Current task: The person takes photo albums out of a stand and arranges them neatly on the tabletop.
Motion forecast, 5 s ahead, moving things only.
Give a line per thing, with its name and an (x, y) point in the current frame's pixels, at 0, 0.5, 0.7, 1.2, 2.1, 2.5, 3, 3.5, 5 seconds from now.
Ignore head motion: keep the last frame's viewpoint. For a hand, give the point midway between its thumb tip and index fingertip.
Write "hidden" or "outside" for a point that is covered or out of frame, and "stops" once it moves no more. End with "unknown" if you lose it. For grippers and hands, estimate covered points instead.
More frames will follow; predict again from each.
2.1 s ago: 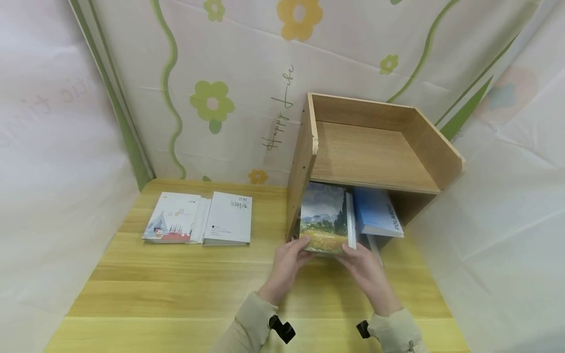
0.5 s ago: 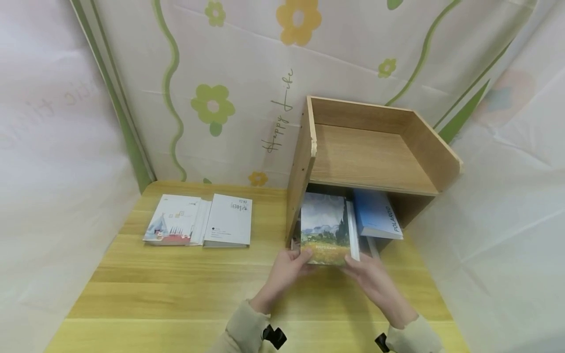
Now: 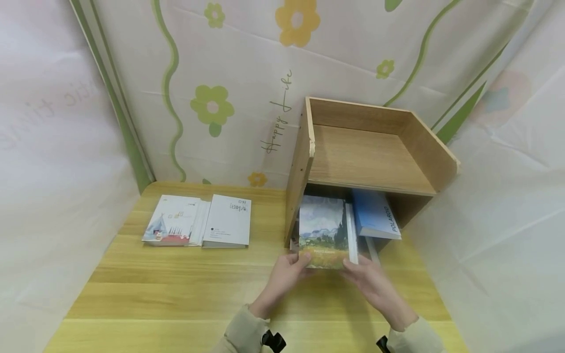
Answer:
landscape painting photo album: (327, 232) (327, 234) (327, 234) (328, 233) (325, 235) (324, 237) (323, 240) (323, 243) (316, 252)
left hand: (312, 261) (311, 264) (313, 262) (312, 263) (310, 261) (309, 263) (306, 269) (307, 273) (288, 289)
right hand: (344, 260) (345, 266) (345, 266) (346, 264) (340, 267) (340, 269) (338, 271) (340, 271) (332, 278)

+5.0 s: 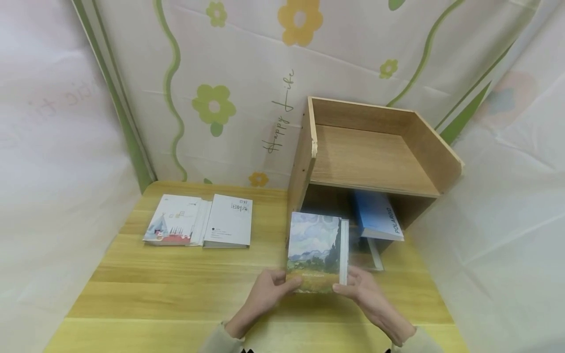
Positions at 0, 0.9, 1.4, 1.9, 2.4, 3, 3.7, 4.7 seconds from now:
landscape painting photo album: (318, 253) (296, 254) (287, 254) (279, 255) (274, 254) (262, 254) (254, 247) (259, 240)
left hand: (289, 290) (268, 293) (263, 294) (255, 294) (247, 292) (233, 289) (233, 283) (240, 260)
right hand: (334, 280) (313, 281) (305, 280) (296, 281) (291, 280) (278, 278) (271, 270) unknown

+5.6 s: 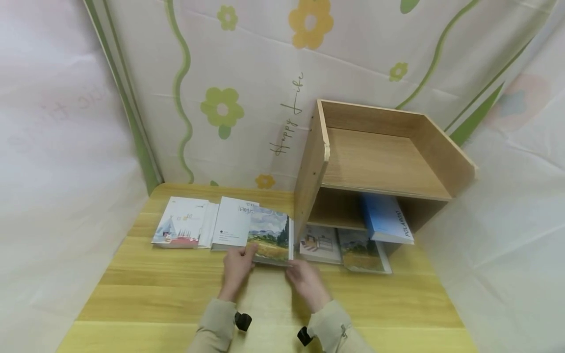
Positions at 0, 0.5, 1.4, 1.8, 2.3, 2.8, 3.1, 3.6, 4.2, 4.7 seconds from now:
left hand: (251, 257) (252, 256) (251, 246) stops

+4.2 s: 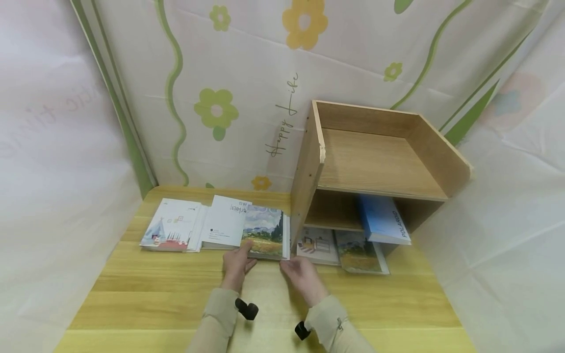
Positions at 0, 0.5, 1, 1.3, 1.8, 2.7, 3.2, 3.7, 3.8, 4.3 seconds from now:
left hand: (247, 247) (247, 247) (246, 247) (246, 247) (243, 251) (244, 251) (245, 251) (243, 252) (242, 254) (250, 258)
right hand: (282, 268) (282, 266) (283, 267) (284, 267) (287, 266) (288, 263) (287, 264) (287, 263) (289, 262) (300, 262)

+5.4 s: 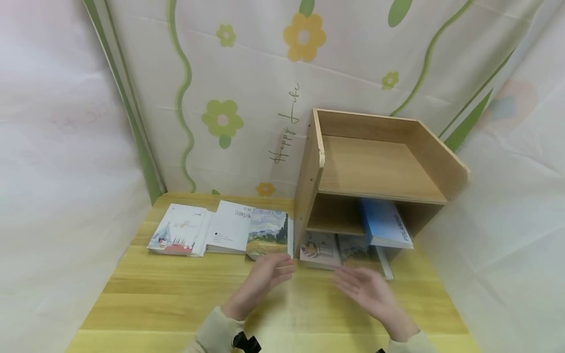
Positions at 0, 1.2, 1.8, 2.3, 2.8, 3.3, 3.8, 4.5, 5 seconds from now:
left hand: (287, 258) (330, 242) (353, 236) (362, 231) (374, 233) stops
right hand: (349, 270) (405, 251) (418, 246) (413, 240) (407, 238) stops

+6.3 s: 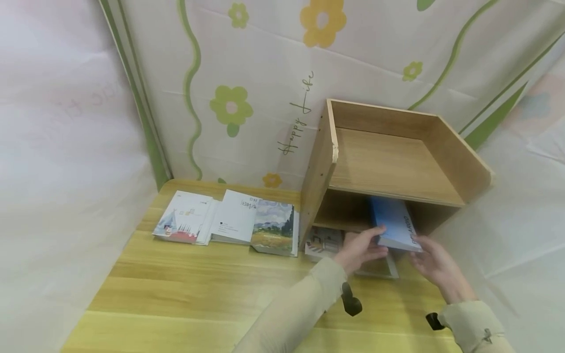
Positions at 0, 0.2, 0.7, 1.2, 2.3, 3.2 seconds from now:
blue Polaroid photo album: (395, 225) (394, 225) (392, 228) (392, 230) (387, 238) (375, 241)
left hand: (386, 233) (385, 234) (381, 239) (379, 240) (374, 250) (360, 257)
right hand: (416, 240) (415, 242) (413, 246) (411, 247) (406, 260) (394, 261)

